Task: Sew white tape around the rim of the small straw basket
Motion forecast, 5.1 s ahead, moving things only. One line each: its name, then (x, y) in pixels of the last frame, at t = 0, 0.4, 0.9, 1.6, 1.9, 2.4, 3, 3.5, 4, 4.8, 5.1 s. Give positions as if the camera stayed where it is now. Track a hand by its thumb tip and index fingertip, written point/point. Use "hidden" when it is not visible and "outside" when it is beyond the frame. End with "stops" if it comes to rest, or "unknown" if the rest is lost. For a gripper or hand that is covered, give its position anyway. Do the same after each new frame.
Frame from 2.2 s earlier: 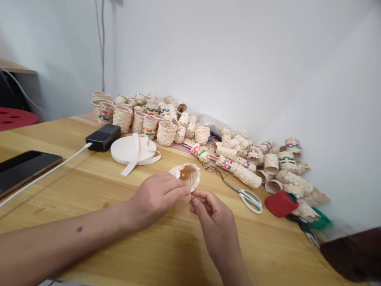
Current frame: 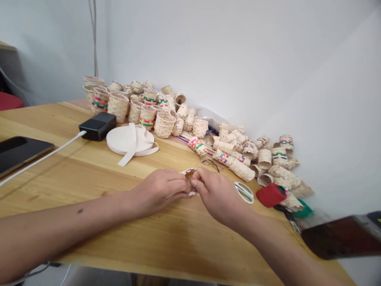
small straw basket with white rim: (190, 180) (189, 179) (189, 178) (182, 181) (186, 183) (182, 183) (183, 181) (190, 184) (184, 178) stops
left hand: (192, 193)/(189, 196) (191, 192)/(191, 196) (193, 191)/(194, 195) (187, 182)/(192, 183) (185, 178)/(189, 177) (183, 171)/(184, 177) (184, 172)/(188, 166) (191, 182)/(187, 177) (190, 180)/(189, 180) (181, 169)/(187, 168) (182, 169)/(186, 170)
right hand: (196, 180)/(196, 188) (195, 186)/(193, 191) (195, 179)/(194, 181) (200, 167)/(201, 164) (207, 162)/(208, 164) (209, 168)/(210, 169) (207, 172)/(207, 172) (205, 176)/(205, 176) (200, 181)/(200, 179) (194, 177)/(190, 172) (198, 177)/(190, 173)

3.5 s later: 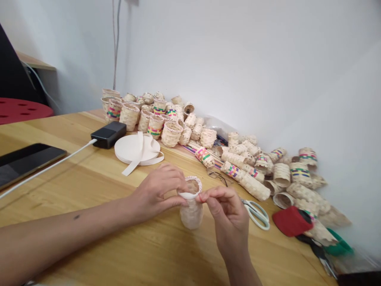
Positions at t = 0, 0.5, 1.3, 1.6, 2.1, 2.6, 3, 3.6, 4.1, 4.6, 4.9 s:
small straw basket with white rim: (191, 203) (185, 196) (182, 192) (183, 193) (184, 194) (185, 194) (181, 192) (184, 182) (185, 178) (194, 194) (194, 197)
left hand: (193, 203)/(189, 195) (191, 199)/(191, 199) (183, 185)/(189, 184) (184, 185)/(189, 186) (184, 182)/(187, 185) (188, 183)/(186, 188) (188, 185)/(188, 190) (187, 190)/(189, 194) (185, 189)/(190, 194) (188, 202)/(194, 207) (191, 206)/(193, 211)
right hand: (209, 196)/(209, 196) (203, 201)/(203, 200) (198, 195)/(192, 188) (201, 195)/(193, 190) (204, 195)/(195, 200) (206, 196)/(199, 207) (205, 198)/(199, 206) (201, 199)/(194, 211) (201, 192)/(200, 183) (198, 200)/(201, 216) (197, 208)/(196, 215)

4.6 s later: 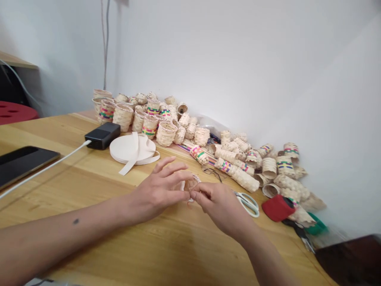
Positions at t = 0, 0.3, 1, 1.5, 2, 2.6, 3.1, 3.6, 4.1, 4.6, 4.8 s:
small straw basket with white rim: (190, 187) (190, 190) (184, 184) (185, 183) (181, 183) (189, 186) (186, 190) stops
left hand: (185, 194)/(191, 199) (188, 198)/(190, 203) (186, 191)/(189, 195) (186, 190)/(189, 194) (186, 185)/(189, 188) (182, 182)/(186, 181) (184, 186)/(192, 186) (184, 190)/(195, 180) (185, 189)/(187, 197) (186, 195)/(187, 201) (183, 191)/(187, 196)
right hand: (194, 192)/(197, 206) (194, 199)/(193, 205) (192, 181)/(190, 189) (191, 182)/(192, 180) (189, 174)/(193, 175) (198, 174)/(199, 176) (200, 174)/(202, 176) (196, 177)/(196, 179) stops

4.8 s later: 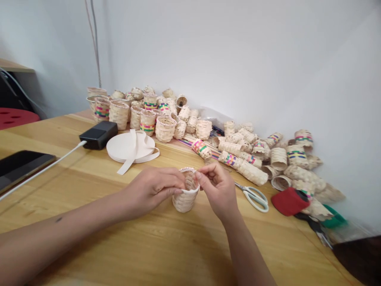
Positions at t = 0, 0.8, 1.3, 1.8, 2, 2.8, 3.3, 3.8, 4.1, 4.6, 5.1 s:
small straw basket with white rim: (186, 191) (186, 190) (183, 190) (182, 191) (182, 192) (179, 189) (181, 189) (180, 188) (180, 188) (172, 184) (171, 183)
left hand: (182, 190)/(187, 195) (187, 194)/(191, 196) (185, 188)/(188, 192) (184, 191)/(192, 188) (185, 192)/(194, 193) (180, 184)/(188, 182) (181, 183)/(189, 182) (182, 183)/(188, 181) (181, 180)/(187, 179) (178, 175)/(184, 179) (178, 173)/(183, 177)
right hand: (197, 174)/(198, 175) (195, 174)/(196, 174) (199, 179)/(199, 180) (199, 184)/(202, 182) (199, 179)/(202, 178) (196, 188)/(199, 188) (201, 190)/(197, 184) (201, 189)/(192, 185) (200, 187)/(192, 187) (199, 181)/(192, 185) (199, 177)/(197, 187)

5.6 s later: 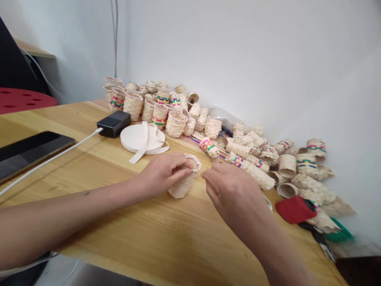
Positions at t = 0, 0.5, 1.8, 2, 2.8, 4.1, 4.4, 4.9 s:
small straw basket with white rim: (184, 177) (194, 164) (195, 175) (196, 174) (191, 171) (197, 173) (194, 180) (189, 179)
left hand: (190, 170)/(194, 173) (193, 175)/(195, 177) (194, 185)/(197, 189) (196, 185)/(196, 189) (192, 176)/(196, 179) (195, 186)/(192, 189) stops
right hand: (210, 178)/(208, 189) (212, 175)/(207, 170) (204, 181)/(199, 174) (205, 176)/(200, 165) (218, 171)/(210, 170) (198, 181)/(198, 190) (204, 181)/(205, 190) (200, 172)/(200, 181)

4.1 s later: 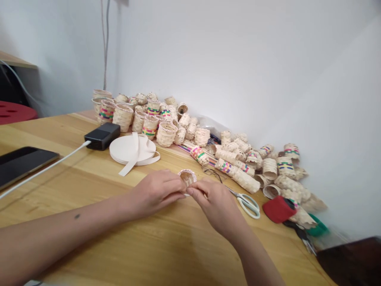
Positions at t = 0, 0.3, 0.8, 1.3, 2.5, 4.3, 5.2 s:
small straw basket with white rim: (186, 182) (184, 189) (180, 188) (179, 187) (181, 179) (182, 173) (186, 184)
left hand: (185, 194)/(183, 197) (186, 196)/(186, 197) (186, 194)/(185, 199) (184, 187)/(186, 189) (181, 179)/(184, 182) (181, 189)/(183, 193) (186, 192)/(190, 194)
right hand: (188, 190)/(189, 198) (193, 189)/(195, 197) (190, 181)/(189, 189) (191, 176)/(190, 183) (198, 178)/(195, 165) (190, 185)/(190, 192) (198, 180)/(196, 186)

